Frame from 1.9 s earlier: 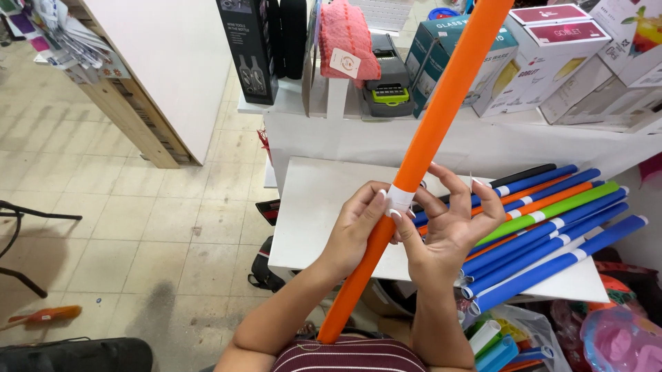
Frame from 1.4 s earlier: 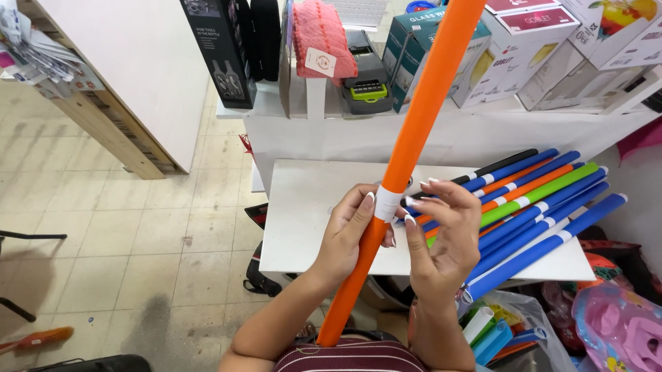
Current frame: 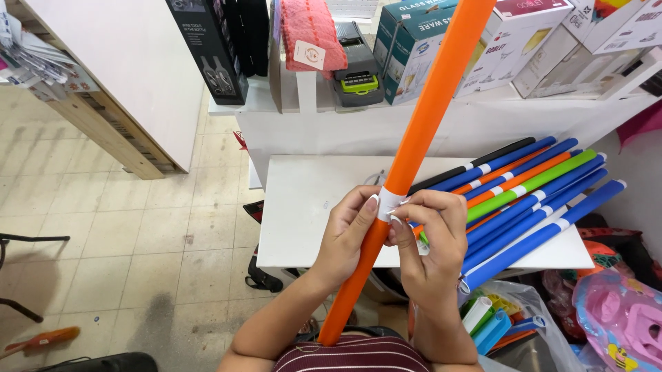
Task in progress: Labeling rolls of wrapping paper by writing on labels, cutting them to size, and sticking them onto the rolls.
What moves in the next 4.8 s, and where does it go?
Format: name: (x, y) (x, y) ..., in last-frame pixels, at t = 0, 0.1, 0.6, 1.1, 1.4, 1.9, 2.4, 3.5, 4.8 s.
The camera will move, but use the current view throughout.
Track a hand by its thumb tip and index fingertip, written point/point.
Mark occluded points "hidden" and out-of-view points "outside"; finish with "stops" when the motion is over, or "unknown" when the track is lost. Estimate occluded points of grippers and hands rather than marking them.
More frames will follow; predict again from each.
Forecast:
orange wrapping paper roll: (390, 205) (390, 204) (390, 207) (381, 202) (382, 206) (382, 215) (415, 235) (524, 201) (498, 196)
left hand: (375, 200)/(392, 196) (375, 200)/(393, 199) (374, 202)/(397, 198) (377, 204)/(392, 199) (377, 204)/(393, 207) (390, 203)/(400, 216) (427, 213)/(446, 237) (552, 193)/(553, 178) (514, 183)/(519, 176)
right hand: (398, 214)/(396, 213) (399, 213)/(397, 211) (393, 210)/(394, 208) (383, 207)/(416, 192) (380, 213)/(404, 178) (390, 216)/(405, 186) (426, 233)/(447, 212) (555, 192)/(563, 187) (512, 188)/(525, 185)

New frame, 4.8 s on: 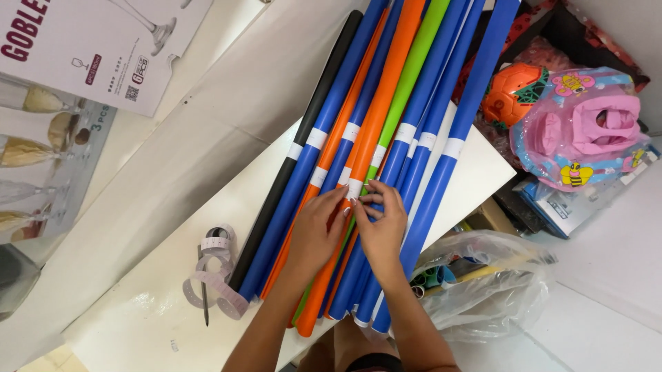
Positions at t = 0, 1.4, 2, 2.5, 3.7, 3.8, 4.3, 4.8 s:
orange wrapping paper roll: (353, 189) (342, 179) stops
green wrapping paper roll: hidden hidden hidden hidden (452, 280) (452, 280) (453, 283) (500, 340)
left hand: (346, 210)/(349, 186) (382, 368)/(390, 340) outside outside (446, 293)/(452, 276) (444, 292)/(451, 274) (460, 308)/(468, 295) (504, 360)/(507, 332)
right hand: (354, 200)/(369, 181) (390, 327)/(406, 311) outside outside (451, 292)/(459, 277) (449, 288)/(458, 274) (449, 289)/(450, 274) (496, 344)/(504, 329)

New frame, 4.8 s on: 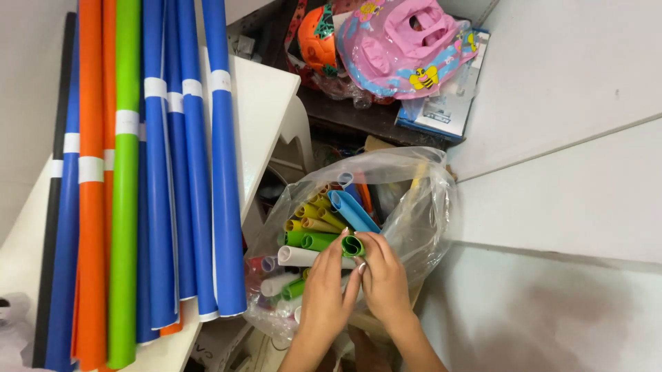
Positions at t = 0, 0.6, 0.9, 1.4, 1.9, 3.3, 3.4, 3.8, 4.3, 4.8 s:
green wrapping paper roll: (353, 249) (372, 351) outside hidden hidden hidden hidden hidden hidden outside
left hand: (356, 267)/(347, 233) outside/(367, 328) outside unknown
right hand: (362, 257)/(356, 235) outside/(378, 360) unknown

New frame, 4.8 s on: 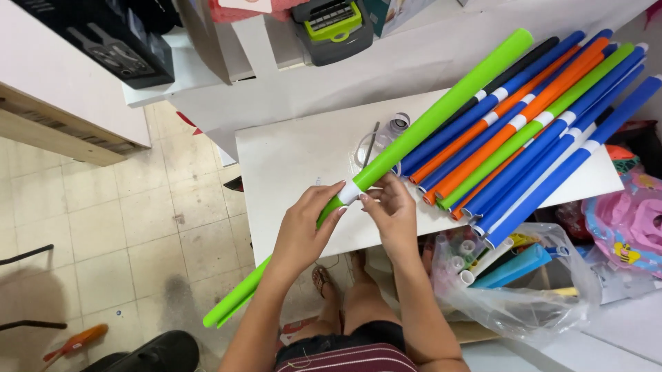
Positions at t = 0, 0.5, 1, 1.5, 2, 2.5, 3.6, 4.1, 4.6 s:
green wrapping paper roll: (350, 192) (336, 172) stops
left hand: (343, 208)/(343, 183) (331, 174)/(330, 163) (333, 175)/(327, 165) (378, 170)/(378, 159) (406, 166)/(401, 164) (408, 158)/(409, 154) (387, 156)/(386, 165) (386, 152)/(384, 159) (370, 152)/(364, 145)
right hand: (363, 196)/(372, 174) (338, 180)/(351, 155) (337, 180)/(346, 159) (385, 173)/(391, 157) (414, 170)/(421, 159) (412, 161)/(416, 152) (395, 153)/(396, 146) (396, 146)/(396, 142) (384, 147)/(385, 136)

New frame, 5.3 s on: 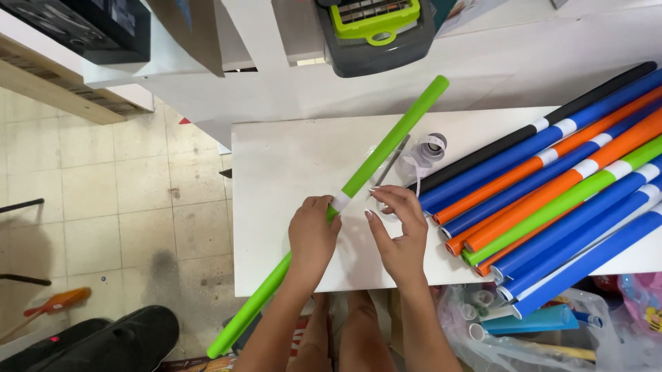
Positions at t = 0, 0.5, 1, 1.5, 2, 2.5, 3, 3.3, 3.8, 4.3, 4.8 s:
green wrapping paper roll: (340, 202) (376, 261) outside outside outside outside outside outside outside outside outside
left hand: (335, 218)/(331, 199) (365, 300)/(365, 255) outside unknown
right hand: (369, 209)/(372, 191) (411, 318)/(436, 288) outside outside outside unknown

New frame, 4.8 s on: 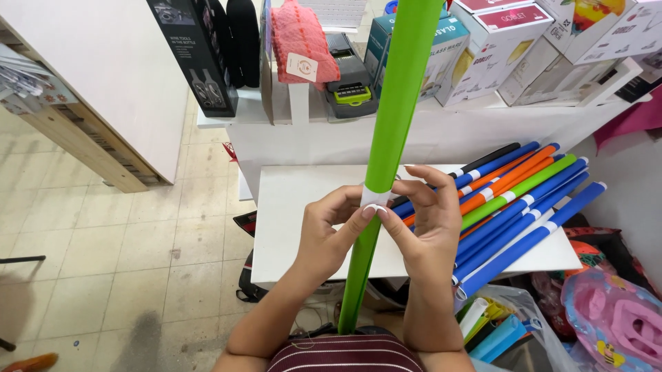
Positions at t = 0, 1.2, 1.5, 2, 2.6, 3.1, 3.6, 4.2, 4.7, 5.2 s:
green wrapping paper roll: (375, 198) (388, 205) (384, 210) (379, 213) (371, 220) (429, 210) (528, 187) (537, 182) (523, 176) (525, 176)
left hand: (377, 205)/(387, 192) (378, 203)/(392, 204) (386, 217)/(389, 213) (376, 219)/(386, 215) (362, 220)/(378, 218) (418, 222)/(427, 214) (502, 218)/(503, 200) (508, 204)/(513, 185) (499, 197)/(504, 184) (499, 198)/(506, 182)
right hand: (376, 210)/(414, 167) (388, 211)/(419, 164) (384, 214)/(397, 181) (379, 216)/(389, 191) (376, 220)/(380, 200) (429, 212)/(437, 196) (518, 190)/(523, 184) (520, 190)/(523, 193) (504, 186)/(518, 187) (503, 188)/(521, 186)

